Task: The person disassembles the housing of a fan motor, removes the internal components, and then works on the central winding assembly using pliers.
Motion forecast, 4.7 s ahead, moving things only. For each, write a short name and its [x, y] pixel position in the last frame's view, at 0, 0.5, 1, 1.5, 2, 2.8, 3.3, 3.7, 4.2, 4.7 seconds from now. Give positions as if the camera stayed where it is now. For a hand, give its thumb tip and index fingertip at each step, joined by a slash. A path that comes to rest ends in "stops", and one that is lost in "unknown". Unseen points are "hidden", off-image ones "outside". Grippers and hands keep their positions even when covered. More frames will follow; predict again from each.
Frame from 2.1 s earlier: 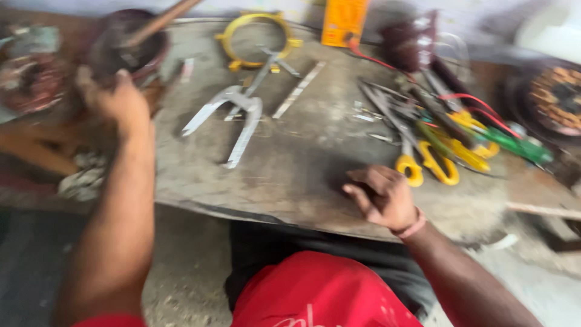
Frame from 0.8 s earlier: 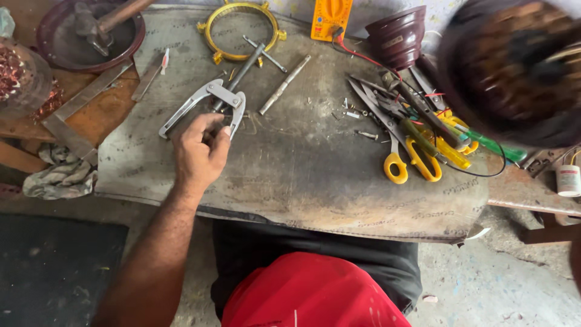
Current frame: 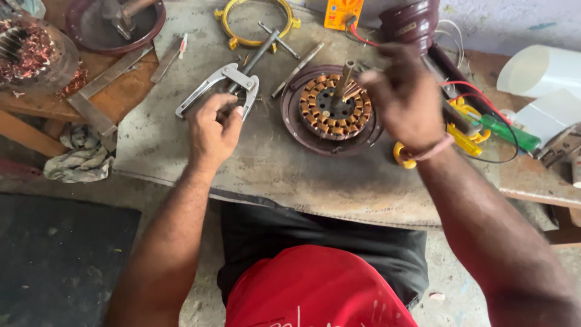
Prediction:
fan motor with copper windings in maroon housing: [333, 109] [333, 109] [340, 106] [341, 111] stops
left hand: [239, 109]/[234, 101] [291, 107]/[286, 76] [309, 88]/[309, 52] [316, 92]/[336, 52] [340, 108]/[352, 87] [337, 107]/[359, 77] [339, 108]/[359, 77] [339, 107]/[365, 73] [342, 107]/[361, 76] [349, 105]/[348, 81]
right hand: [373, 74]/[380, 56] [376, 145]/[390, 126] [373, 153]/[383, 123] [370, 157]/[380, 129] [368, 157]/[380, 129] [369, 156]/[380, 128] [369, 153]/[378, 123] [368, 150]/[385, 114] [365, 149]/[381, 116] [365, 148]/[380, 115]

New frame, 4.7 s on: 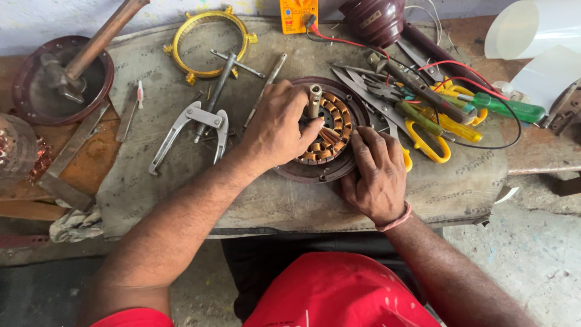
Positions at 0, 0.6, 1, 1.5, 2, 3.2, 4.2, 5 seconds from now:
left hand: [319, 121]/[311, 96] [313, 124]/[314, 93] [317, 123]/[310, 99] [312, 123]/[310, 102] [310, 120]/[324, 96] [315, 90]/[305, 96] [317, 97]/[318, 89] [277, 116]/[265, 87]
right hand: [346, 165]/[353, 128] [348, 166]/[353, 128] [348, 165]/[353, 127] [348, 166]/[354, 128] [348, 165]/[353, 127] [348, 167]/[358, 128] [351, 169]/[365, 132] [352, 175]/[363, 144]

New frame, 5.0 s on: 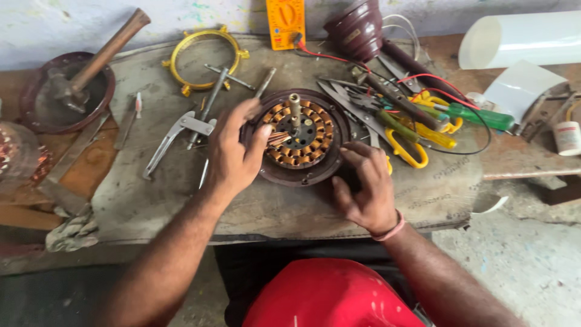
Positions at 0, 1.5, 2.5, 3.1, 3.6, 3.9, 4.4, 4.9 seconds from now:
green-handled pliers: [390, 118] [427, 94] [396, 145] [369, 104] [359, 112] [353, 117] [339, 123] [338, 126]
long metal socket wrench: [399, 100] [378, 95] [344, 97] stops
left hand: [266, 126]/[255, 100] [270, 152]/[254, 129] [283, 167]/[244, 119] [285, 173]/[247, 117] stops
right hand: [337, 180]/[344, 150] [448, 106]/[458, 103] [394, 173]/[401, 132] [387, 129]/[377, 89] [386, 119]/[390, 114] [371, 138]/[393, 124] [379, 123]/[386, 122] [351, 142]/[371, 129]

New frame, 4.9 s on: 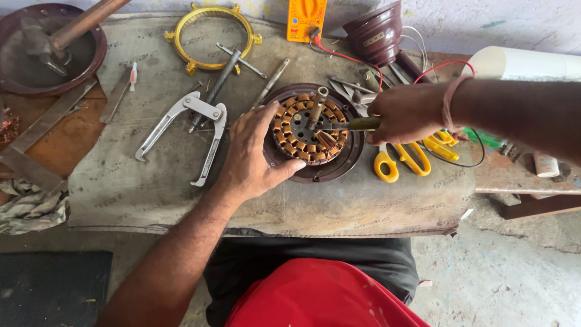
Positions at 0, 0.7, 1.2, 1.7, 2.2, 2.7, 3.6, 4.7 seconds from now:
green-handled pliers: [358, 124] [357, 132] [358, 128] [368, 117] [429, 108] stops
right hand: [368, 141]/[385, 132] [374, 158]/[379, 137] [373, 147]/[384, 127] [375, 140]/[389, 123] [421, 131]/[439, 101] [313, 131]/[312, 116] [327, 125]/[320, 121] [326, 134]/[327, 126]

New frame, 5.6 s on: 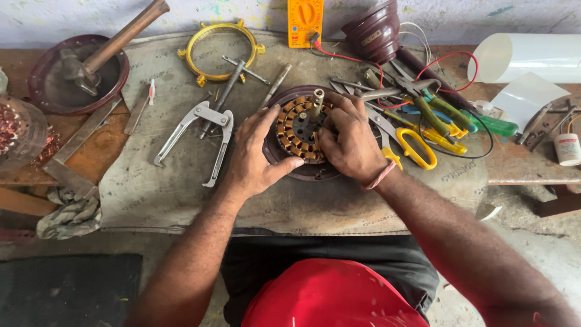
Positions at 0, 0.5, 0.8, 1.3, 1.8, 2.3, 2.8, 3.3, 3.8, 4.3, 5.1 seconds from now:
left hand: [300, 162]/[274, 106] [313, 151]/[304, 134] [316, 142]/[307, 130] [322, 141]/[312, 134] [323, 141]/[313, 129] [323, 143]/[315, 131] [321, 143]/[315, 133] [318, 143]/[312, 132] [319, 141]/[313, 132] [314, 136]/[311, 130] [324, 144]/[316, 137]
right hand: [325, 134]/[328, 129] [326, 133]/[328, 127] [328, 133]/[330, 129] [335, 131]/[337, 121] [332, 139]/[323, 122] [322, 129]/[325, 117] [338, 134]/[326, 114] [325, 137]/[321, 121] [330, 135]/[323, 122] [329, 136]/[320, 128] [331, 131]/[322, 117]

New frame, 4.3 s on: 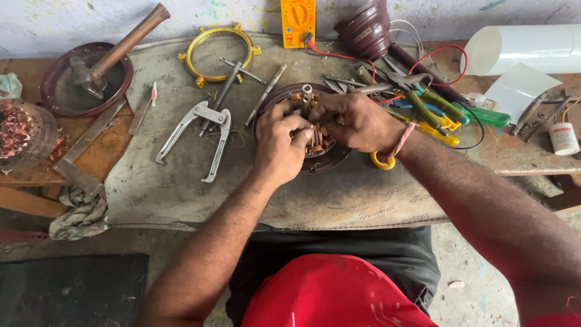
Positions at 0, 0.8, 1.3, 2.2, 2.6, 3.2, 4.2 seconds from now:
left hand: [310, 133]/[308, 127] [320, 141]/[312, 134] [319, 143]/[311, 136] [317, 148]/[309, 133] [316, 140]/[313, 134] stops
right hand: [324, 132]/[315, 124] [325, 126]/[314, 112] [388, 77]/[369, 56] [323, 150]/[311, 132] [320, 139]/[322, 129] [318, 124]/[324, 127] [417, 106]/[406, 99]

